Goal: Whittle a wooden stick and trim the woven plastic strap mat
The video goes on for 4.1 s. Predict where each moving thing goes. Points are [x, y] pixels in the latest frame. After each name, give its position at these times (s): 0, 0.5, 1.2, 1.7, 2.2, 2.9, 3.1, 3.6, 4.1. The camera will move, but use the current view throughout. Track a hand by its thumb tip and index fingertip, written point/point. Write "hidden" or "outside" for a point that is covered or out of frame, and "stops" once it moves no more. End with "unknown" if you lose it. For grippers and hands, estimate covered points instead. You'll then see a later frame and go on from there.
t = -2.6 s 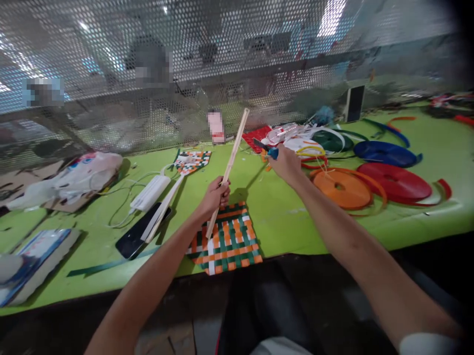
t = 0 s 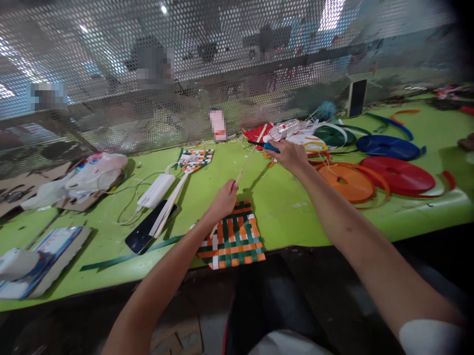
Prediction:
long flat wooden stick: [239, 178] [240, 179] [242, 184] [234, 175] [240, 178] [210, 211] [218, 181] [233, 174] [236, 180]
blue-handled knife: [265, 146] [265, 144] [271, 144] [270, 143] [281, 141] [292, 141] [275, 144] [263, 150] [268, 149]
left hand: [237, 184]/[237, 192] [237, 185]/[237, 193] [240, 195]/[240, 203] [229, 186]/[230, 192] [225, 204]/[231, 200] [214, 211]/[210, 222] [223, 181]/[219, 190] [234, 179]/[233, 187] [235, 186]/[236, 193]
right hand: [268, 150]/[270, 142] [271, 150]/[273, 141] [295, 144]/[291, 146] [281, 148]/[281, 147] [293, 145]/[288, 147] [302, 146]/[300, 148] [279, 150]/[283, 150] [268, 156]/[269, 156] [277, 153]/[279, 153]

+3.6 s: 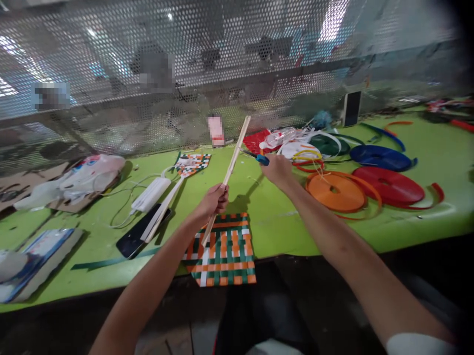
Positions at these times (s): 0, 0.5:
right hand: [263, 162]/[263, 162] [271, 160]/[274, 160]

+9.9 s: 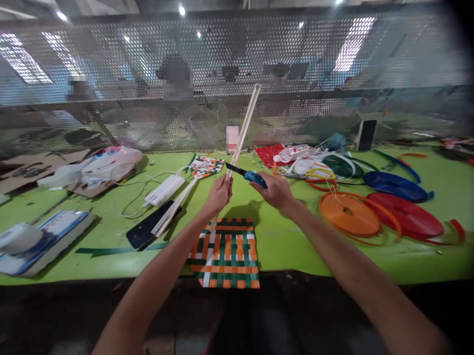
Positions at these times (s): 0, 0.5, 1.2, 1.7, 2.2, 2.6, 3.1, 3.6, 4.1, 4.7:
long flat wooden stick: [235, 158] [238, 156] [239, 156] [242, 159] [244, 169] [247, 172] [243, 168] [243, 165] stops
blue-handled knife: [247, 175] [246, 176] [245, 176] [244, 177] [249, 173] [249, 173] [242, 182] [239, 184] stops
right hand: [251, 182]/[256, 176] [249, 184]/[255, 178] [248, 184]/[254, 180] [246, 187]/[251, 182] [248, 182]/[251, 184] [249, 183]/[248, 180] [242, 190]/[250, 195] [240, 192]/[248, 197] stops

